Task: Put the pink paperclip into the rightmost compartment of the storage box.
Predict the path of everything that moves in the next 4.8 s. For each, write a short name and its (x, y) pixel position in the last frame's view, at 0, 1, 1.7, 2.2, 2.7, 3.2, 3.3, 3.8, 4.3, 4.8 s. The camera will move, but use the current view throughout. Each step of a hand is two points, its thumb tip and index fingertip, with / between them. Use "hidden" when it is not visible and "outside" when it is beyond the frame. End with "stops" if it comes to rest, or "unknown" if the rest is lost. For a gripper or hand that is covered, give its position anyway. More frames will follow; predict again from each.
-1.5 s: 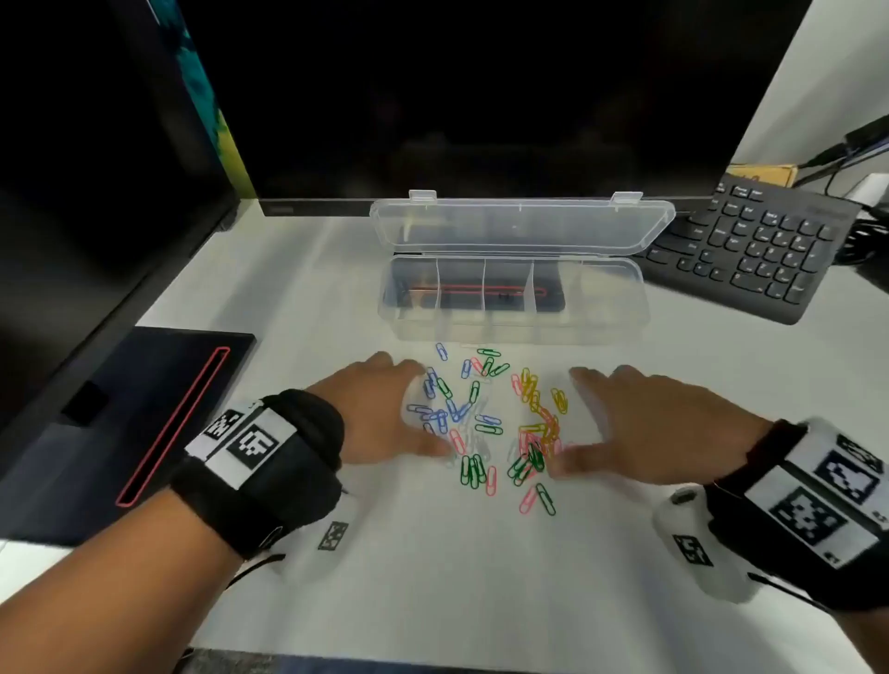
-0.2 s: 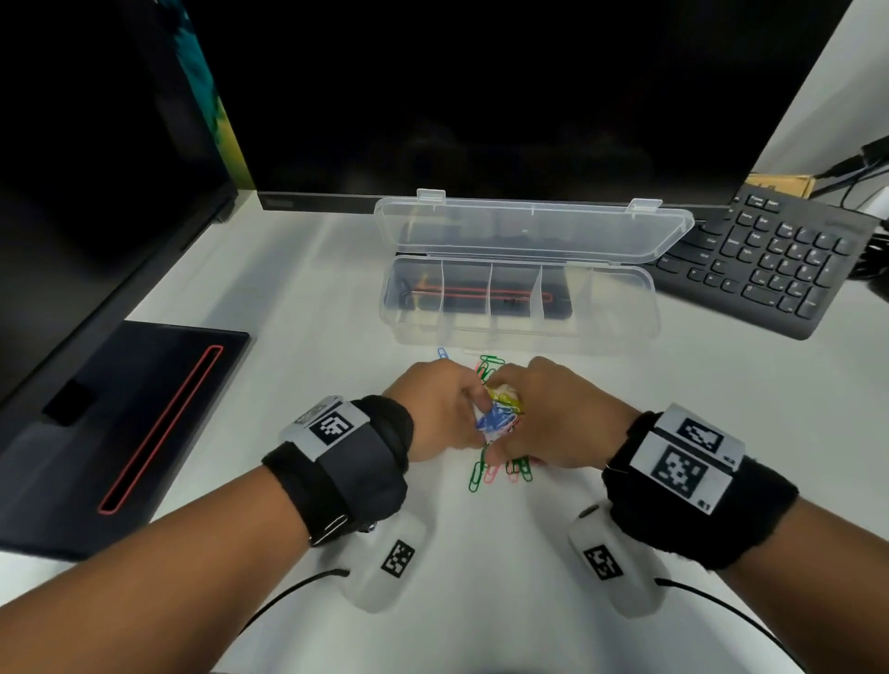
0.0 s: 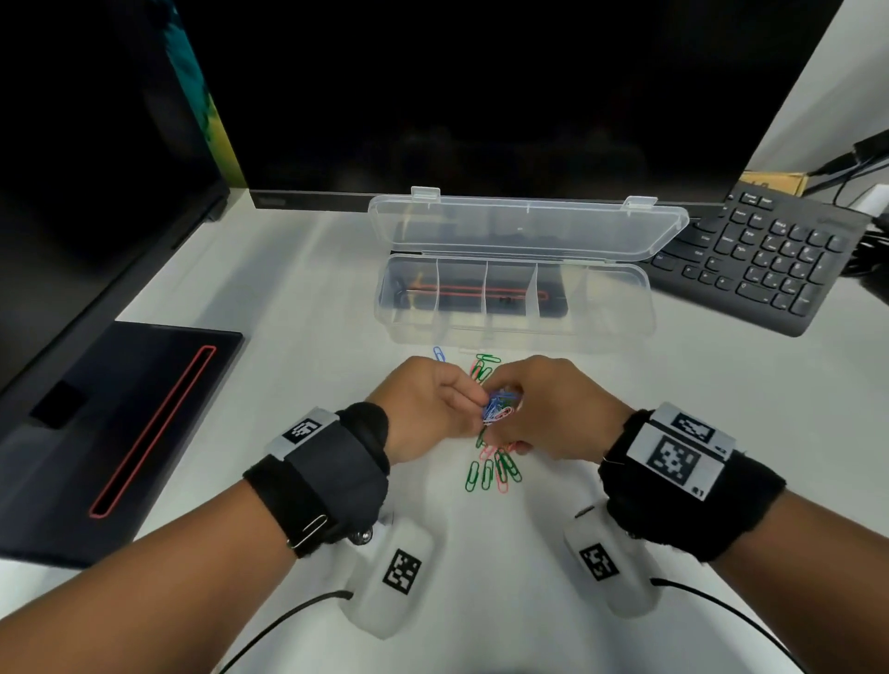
bunch of mixed-color paperclips: (500, 406) (497, 390) (475, 383) (478, 390) (481, 390) (482, 393) (486, 390) (502, 386) (496, 381) (483, 374)
pink paperclip: hidden hidden hidden (503, 391) (510, 367) (537, 339) (545, 336) (605, 305) (604, 331) hidden
left hand: (473, 430)/(484, 411) (518, 346)/(536, 351) (477, 347)/(519, 339) (478, 358)/(521, 352) (483, 352)/(532, 348) (487, 357)/(533, 350) (495, 355)/(542, 350) (516, 348)/(564, 348) (505, 343)/(555, 338) (479, 335)/(521, 319)
right hand: (492, 441)/(483, 412) (499, 405)/(480, 366) (502, 380)/(479, 366) (498, 401)/(491, 395) (510, 374)/(496, 375) (547, 351)/(528, 348) (557, 350)/(537, 342) (613, 309)/(610, 305) (602, 308)/(594, 319) (502, 382)/(492, 359)

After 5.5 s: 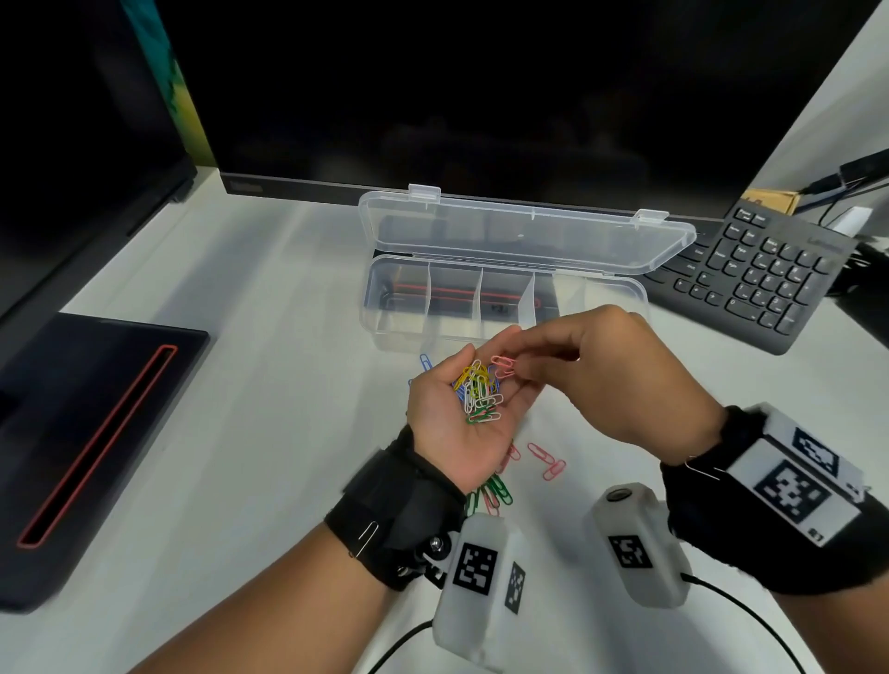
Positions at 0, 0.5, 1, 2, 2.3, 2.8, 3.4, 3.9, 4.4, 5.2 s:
small bunch of pink paperclips: (503, 366) (559, 346) hidden hidden hidden (590, 338) hidden hidden hidden hidden
left hand: (474, 350)/(520, 339) (476, 347)/(520, 337) (474, 346)/(523, 332) (476, 349)/(525, 335) (474, 347)/(524, 334) (472, 342)/(519, 326) (468, 341)/(515, 320) (470, 347)/(518, 331) stops
right hand: (520, 361)/(490, 355) (561, 340)/(552, 334) (525, 344)/(507, 368) (491, 389)/(494, 401) (498, 368)/(498, 382) (581, 330)/(592, 340) (491, 396)/(472, 396) (499, 379)/(504, 394) (498, 375)/(494, 387) (484, 395)/(484, 401)

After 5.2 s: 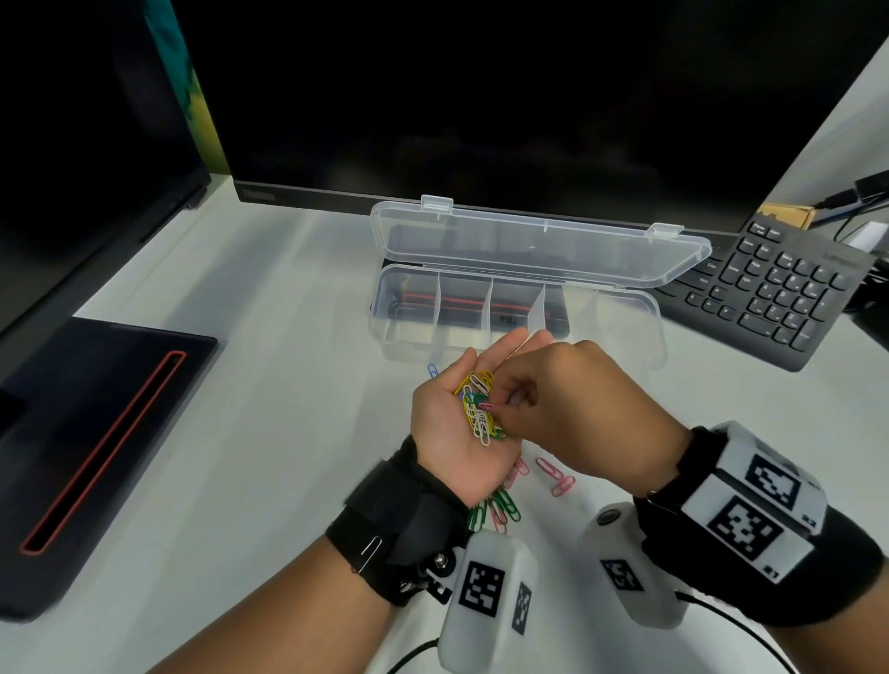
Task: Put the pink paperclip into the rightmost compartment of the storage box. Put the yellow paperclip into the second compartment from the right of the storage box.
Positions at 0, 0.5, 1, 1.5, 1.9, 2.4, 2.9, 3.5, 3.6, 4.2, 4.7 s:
small bunch of pink paperclips: hidden (657, 342) (656, 325) (655, 313) (619, 369) hidden hidden hidden hidden hidden hidden
small bunch of yellow paperclips: hidden (479, 385) (487, 389) (485, 389) (483, 389) (486, 386) (487, 384) (551, 356) (564, 351) hidden hidden
left hand: (476, 357)/(525, 342) (481, 353)/(531, 339) (491, 356)/(544, 345) (490, 353)/(542, 342) (488, 353)/(542, 341) (492, 358)/(535, 355) (489, 356)/(539, 354) (489, 352)/(538, 342) (489, 355)/(538, 346) (496, 368)/(494, 362) (476, 345)/(529, 352)
right hand: (493, 408)/(493, 415) (641, 337)/(661, 355) (689, 313)/(687, 318) (650, 280)/(624, 277) (654, 267)/(626, 267) (501, 378)/(492, 373) (503, 390)/(495, 381) (559, 344)/(547, 364) (525, 362)/(495, 374) (471, 377)/(447, 375) (491, 370)/(491, 375)

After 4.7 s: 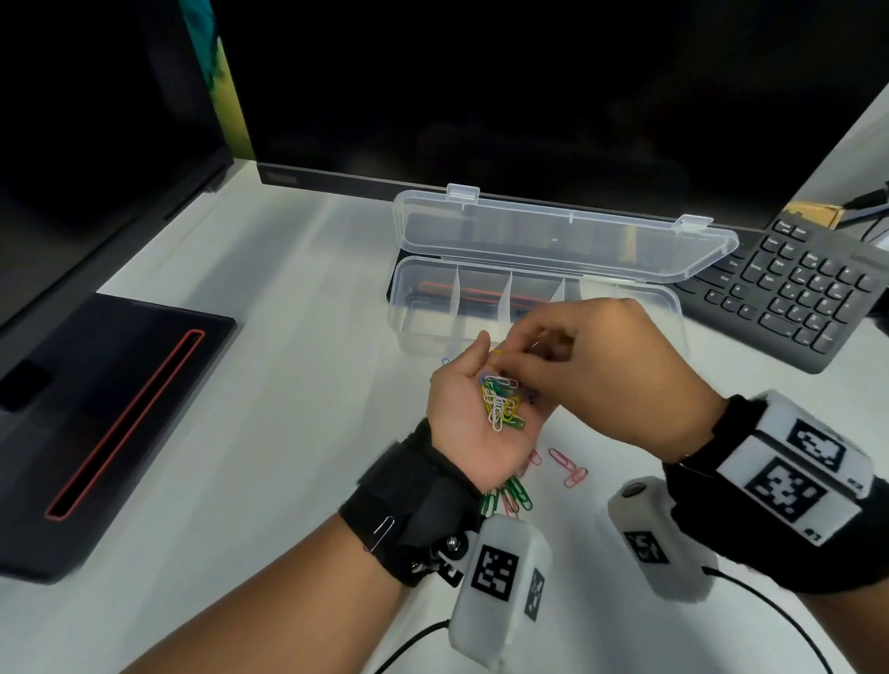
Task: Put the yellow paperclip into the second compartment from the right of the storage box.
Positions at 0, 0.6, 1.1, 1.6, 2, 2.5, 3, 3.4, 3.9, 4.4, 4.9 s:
bunch of mixed-color paperclips: (501, 400) (491, 393) (488, 394) (485, 388) (487, 388) (486, 390) (490, 390) (489, 389) (487, 387) (484, 386) (480, 382)
small bunch of yellow paperclips: hidden (612, 387) (600, 375) (587, 363) (577, 353) hidden hidden hidden (638, 369) (670, 337) (637, 342)
left hand: (493, 334)/(547, 341) (484, 334)/(539, 327) (483, 337)/(537, 326) (479, 332)/(533, 317) (480, 334)/(532, 323) (478, 335)/(527, 326) (474, 335)/(522, 323) (477, 337)/(528, 332) (478, 331)/(534, 321) (479, 326)/(537, 315) (475, 322)/(532, 310)
right hand: (508, 357)/(508, 362) (596, 362)/(612, 379) (510, 393)/(490, 394) (504, 386)/(494, 380) (549, 330)/(583, 348) (512, 349)/(481, 367) (470, 386)/(449, 386) (483, 340)/(482, 357) (623, 290)/(627, 343) (660, 271)/(670, 322) (627, 238)/(639, 292)

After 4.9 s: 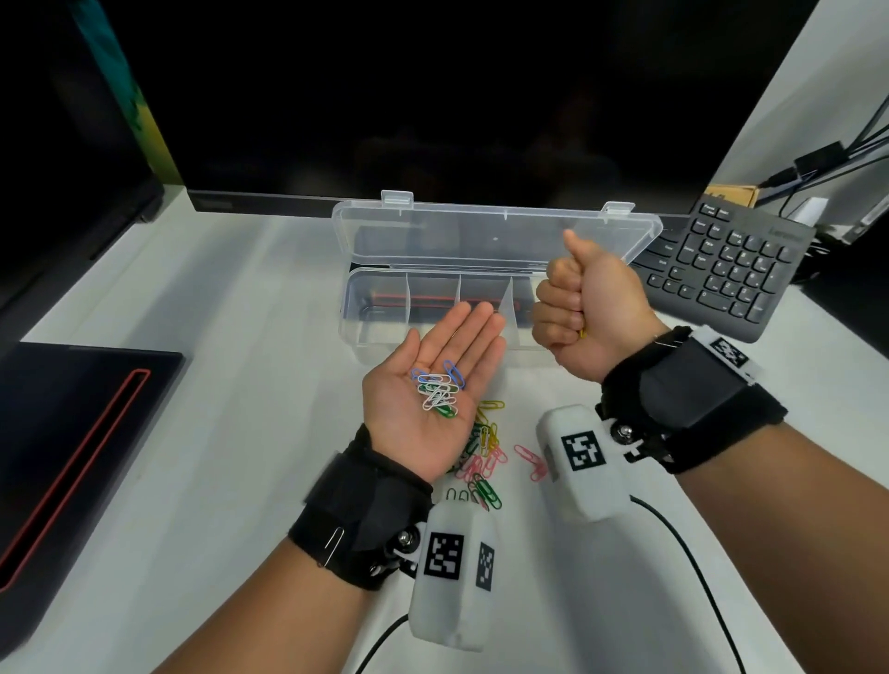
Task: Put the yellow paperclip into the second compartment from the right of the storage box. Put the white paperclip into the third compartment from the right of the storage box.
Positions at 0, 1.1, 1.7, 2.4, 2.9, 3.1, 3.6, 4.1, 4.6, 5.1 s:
small bunch of yellow paperclips: (582, 333) (524, 358) stops
small bunch of white paperclips: (438, 392) (441, 395) (440, 392) (441, 357) (464, 309) (459, 347) (472, 322) (459, 337) (446, 352) (433, 366)
left hand: (427, 330)/(481, 313) (428, 334)/(481, 315) (427, 337)/(480, 318) (426, 335)/(473, 327) (431, 332)/(476, 321) (434, 336)/(479, 326) (429, 334)/(470, 327) (422, 338)/(473, 317) stops
right hand: (564, 235)/(578, 286) (538, 222)/(524, 273) (455, 378)/(446, 377) (455, 355)/(434, 345) (477, 313)/(457, 328) (466, 330)/(451, 342) (473, 319)/(448, 308) (455, 387)/(448, 391) (443, 383)/(444, 391) (448, 367)/(452, 382)

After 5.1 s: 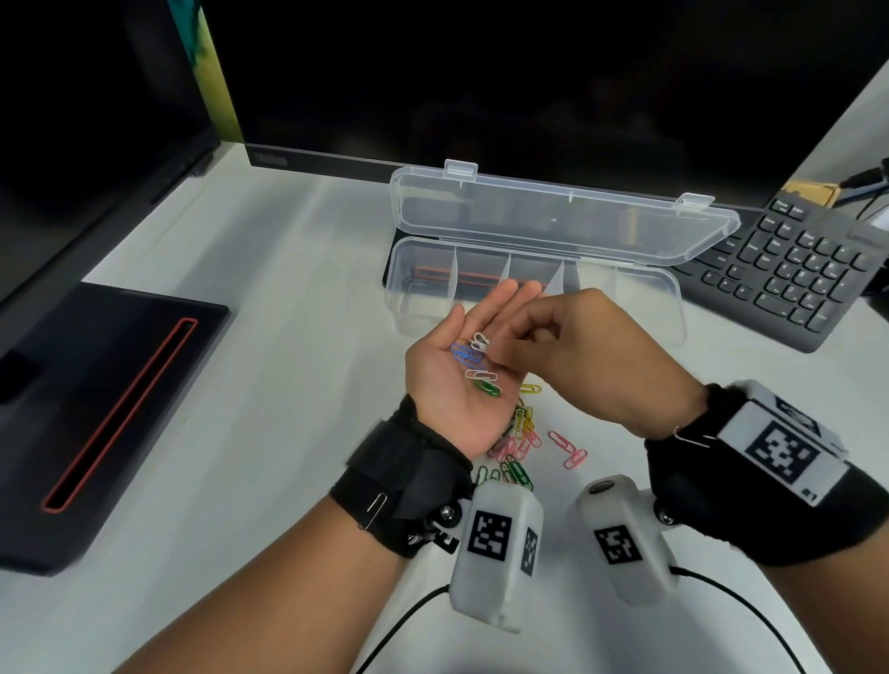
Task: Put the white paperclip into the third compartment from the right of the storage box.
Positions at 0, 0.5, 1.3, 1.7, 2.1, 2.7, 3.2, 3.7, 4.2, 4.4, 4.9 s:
bunch of mixed-color paperclips: (476, 368) (479, 367) (479, 365) (475, 366) (477, 366) (474, 364) (469, 359) (452, 349) (440, 375) (435, 383) (436, 382)
small bunch of white paperclips: (479, 342) (491, 335) (582, 321) (576, 337) (570, 353) (551, 339) (536, 328) (666, 354) hidden hidden hidden
left hand: (465, 311)/(519, 294) (467, 311)/(518, 295) (465, 309)/(516, 293) (466, 310)/(519, 295) (464, 312)/(516, 295) (464, 311)/(517, 294) (462, 307)/(513, 288) (449, 298)/(501, 275) (448, 320)/(495, 304) (448, 331)/(496, 320) (449, 331)/(496, 321)
right hand: (495, 344)/(497, 360) (504, 337)/(505, 352) (561, 240)/(571, 298) (499, 371)/(489, 386) (543, 324)/(562, 334) (491, 392)/(488, 381) (531, 338)/(551, 356) (663, 325)/(652, 329) (573, 201)/(605, 246) (547, 211)/(573, 241) (527, 202)/(544, 257)

